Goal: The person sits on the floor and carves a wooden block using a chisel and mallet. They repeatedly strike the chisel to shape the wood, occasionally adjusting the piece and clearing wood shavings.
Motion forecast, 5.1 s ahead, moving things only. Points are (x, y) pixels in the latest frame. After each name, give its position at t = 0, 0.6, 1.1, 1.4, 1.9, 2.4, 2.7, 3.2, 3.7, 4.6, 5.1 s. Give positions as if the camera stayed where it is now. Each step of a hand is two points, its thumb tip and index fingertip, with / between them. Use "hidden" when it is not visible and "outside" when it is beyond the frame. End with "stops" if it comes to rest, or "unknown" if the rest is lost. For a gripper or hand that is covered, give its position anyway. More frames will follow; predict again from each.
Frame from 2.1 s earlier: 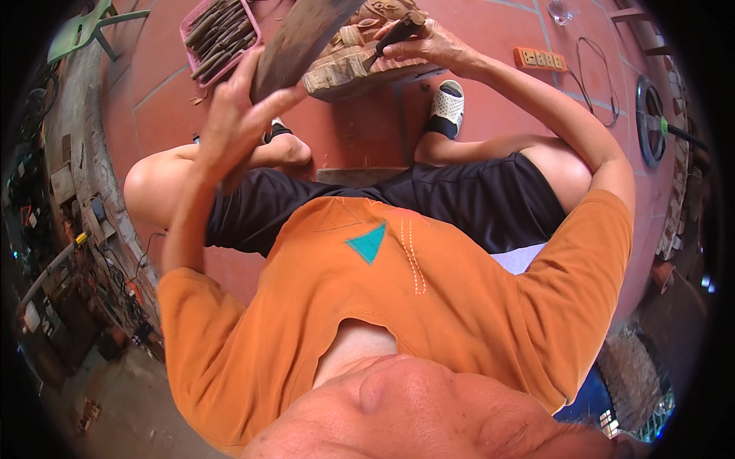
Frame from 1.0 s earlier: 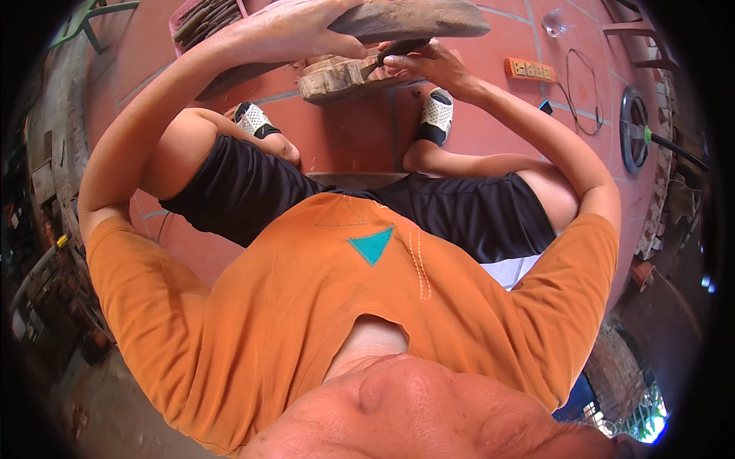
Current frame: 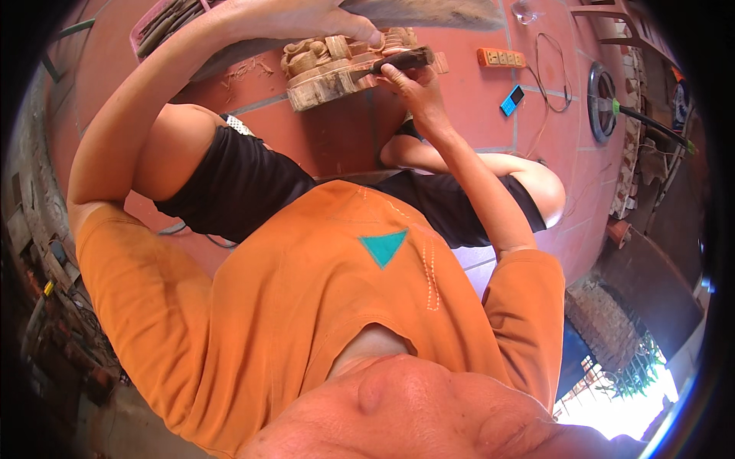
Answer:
long wooden mallet club: (356, 9) (364, 29) (372, 26) (428, 12) (355, 22) hidden hidden hidden hidden (447, 4) (441, 3)
dark-handled chisel: (393, 62) (384, 61) (382, 61) (389, 57) (383, 61) (406, 57) (362, 64) (359, 67) (384, 73) (375, 71) (364, 64)
left hand: (366, 34)/outside (374, 52)/(372, 17) (375, 50)/(379, 14) (410, 34)/outside (351, 40)/(376, 7) (358, 2)/outside outside outside outside (352, 10)/outside (358, 14)/outside
right hand: (384, 67)/(383, 54) (382, 62)/(382, 53) (381, 59)/(378, 51) (380, 54)/(377, 48) (390, 49)/(386, 48) (385, 58)/(383, 56) (345, 71)/(353, 61) (349, 73)/(354, 62) (363, 80)/(364, 80) (357, 81)/(367, 77) (352, 69)/(365, 61)

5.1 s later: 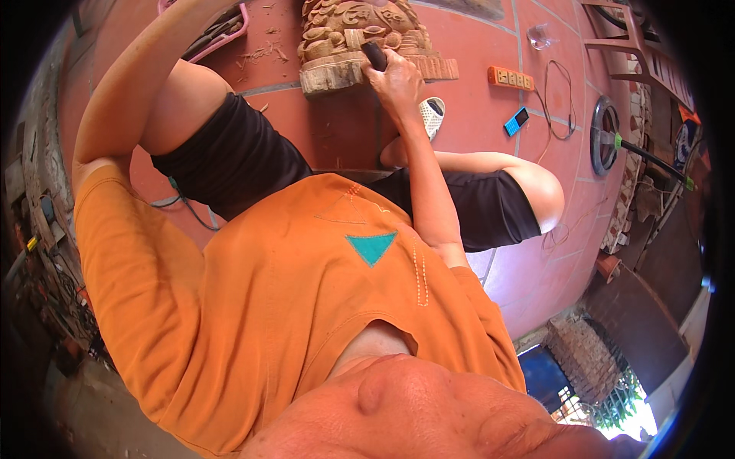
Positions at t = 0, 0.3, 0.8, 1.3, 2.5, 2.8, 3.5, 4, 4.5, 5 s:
long wooden mallet club: (459, 6) (456, 5) (462, 2) (445, 8) (387, 10) (405, 17) (386, 24) (424, 22) (426, 25) (407, 16)
dark-handled chisel: (378, 61) (383, 60) (418, 54) (403, 52) (402, 54) (403, 54) (394, 57) (402, 55) stops
left hand: (381, 4)/outside (376, 3)/outside (375, 0)/outside (381, 7)/outside (379, 29)/outside (400, 38)/outside (377, 42)/(414, 9) (404, 31)/outside (407, 42)/(444, 8) (390, 26)/outside
right hand: (366, 64)/(379, 59) (370, 62)/(380, 60) (427, 41)/(424, 40) (404, 42)/(407, 41) (405, 43)/(403, 40) (404, 44)/(405, 41) (398, 43)/(392, 43) (402, 48)/(400, 44) stops

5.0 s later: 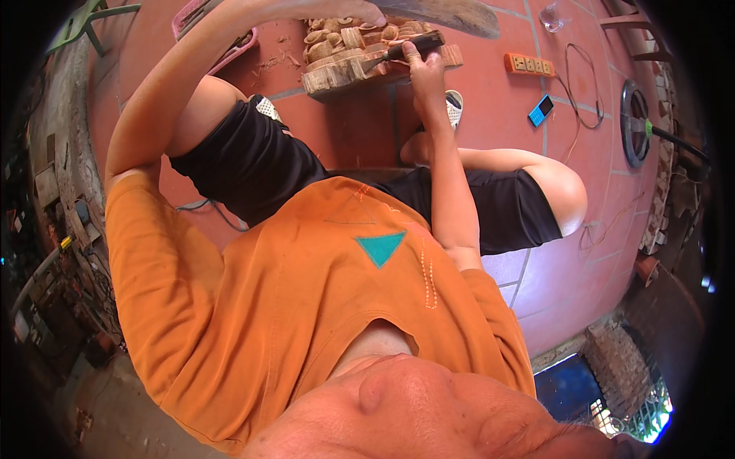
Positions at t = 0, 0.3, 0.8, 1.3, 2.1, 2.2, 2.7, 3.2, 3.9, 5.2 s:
long wooden mallet club: (385, 5) (387, 9) (399, 12) (395, 6) (396, 3) (404, 3) (414, 0) outside (218, 19) (261, 85)
dark-handled chisel: (403, 50) (405, 54) (400, 53) (408, 52) (395, 41) (397, 42) (402, 44) (398, 41) (363, 12) (321, 43)
left hand: (369, 17)/outside (379, 32)/outside (410, 35)/outside (377, 11)/outside (370, 15)/outside (374, 13)/outside (370, 8)/outside (361, 0)/outside outside (280, 96)/(272, 96)
right hand: (405, 40)/(400, 41) (402, 48)/(404, 43) (398, 45)/(402, 40) (409, 44)/(406, 43) (391, 38)/(399, 33) (391, 39)/(398, 34) (402, 37)/(403, 36) (398, 33)/(397, 32) (351, 7)/outside (324, 55)/(298, 26)

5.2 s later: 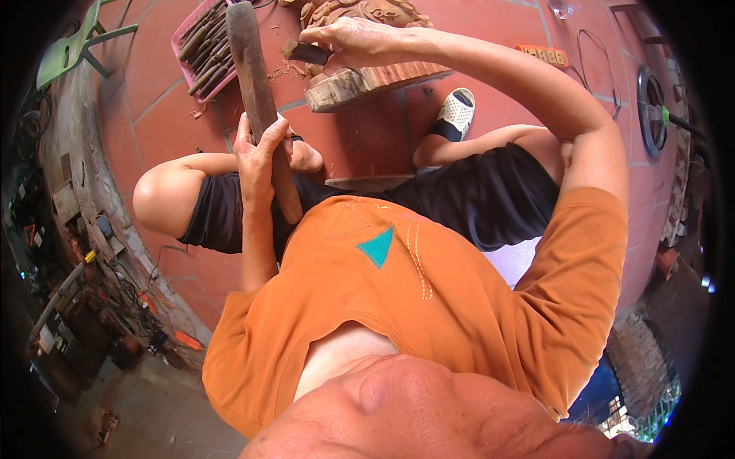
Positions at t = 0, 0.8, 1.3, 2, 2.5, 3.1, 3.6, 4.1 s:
long wooden mallet club: (262, 109) (263, 112) (255, 112) (272, 106) (259, 115) (262, 113) (277, 113) (274, 113)
dark-handled chisel: (319, 56) (318, 60) (317, 68) (313, 74) (314, 78) (314, 78) (317, 84) (320, 93)
left hand: (282, 119)/(275, 118) (283, 122)/(275, 120) (279, 121)/(269, 117) (293, 121)/(284, 118) (283, 120)/(271, 119) (291, 127)/(281, 123) (298, 128)/(287, 121) (299, 132)/(290, 124)
right hand: (325, 68)/(294, 41) (325, 76)/(291, 45) (326, 82)/(301, 60) (326, 85)/(295, 62) (327, 92)/(294, 67) (325, 91)/(296, 68) (329, 94)/(298, 71) (333, 102)/(302, 85)

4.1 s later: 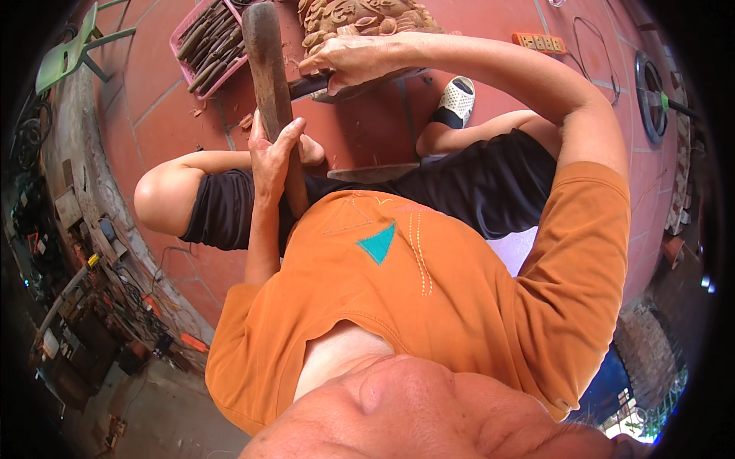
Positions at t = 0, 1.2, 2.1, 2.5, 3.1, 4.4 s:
long wooden mallet club: (273, 103) (261, 106) (266, 105) (269, 103) (284, 100) (289, 86)
dark-handled chisel: (319, 83) (361, 48) (368, 76) (368, 43) (358, 48) (388, 40)
left hand: (298, 121)/(289, 114) (284, 115)/(276, 115) (287, 115)/(279, 114) (292, 114)/(283, 114) (308, 111)/(294, 103) (312, 98)/(299, 91)
right hand: (332, 91)/(301, 76) (365, 59)/(363, 50) (379, 87)/(378, 74) (375, 63)/(376, 52) (372, 63)/(366, 48) (384, 58)/(392, 54)

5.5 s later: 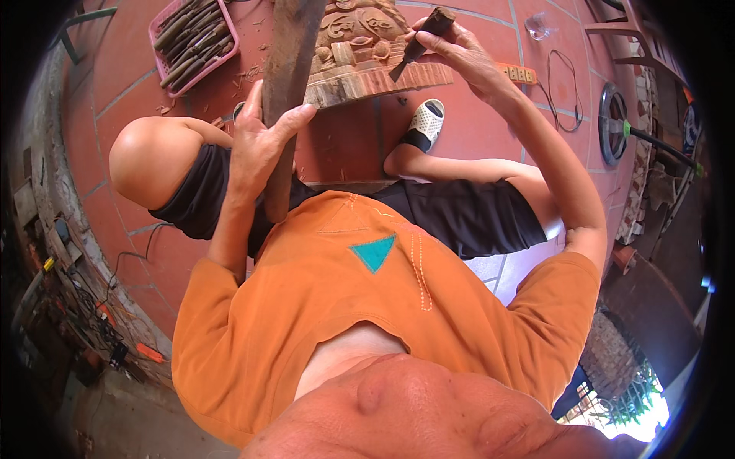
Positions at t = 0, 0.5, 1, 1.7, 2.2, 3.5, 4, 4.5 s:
long wooden mallet club: (285, 86) (280, 27) (342, 6) (369, 36) (375, 40) (384, 37) (409, 29) (420, 19)
dark-handled chisel: (419, 45) (408, 49) (414, 56) (417, 73) (405, 70) (401, 67) (409, 65) (409, 59)
left hand: (310, 107)/(295, 94) (346, 32)/outside (358, 24)/outside (372, 56)/(428, 7) (372, 52)/(428, 19) (387, 49)/(447, 19) (404, 38)/(465, 8) (426, 41)/(479, 8)
right hand: (422, 35)/(413, 28) (405, 47)/(401, 36) (413, 52)/(414, 40) (413, 72)/(426, 60) (401, 67)/(417, 52) (402, 61)/(413, 49) (405, 58)/(416, 48) (395, 57)/(406, 46)

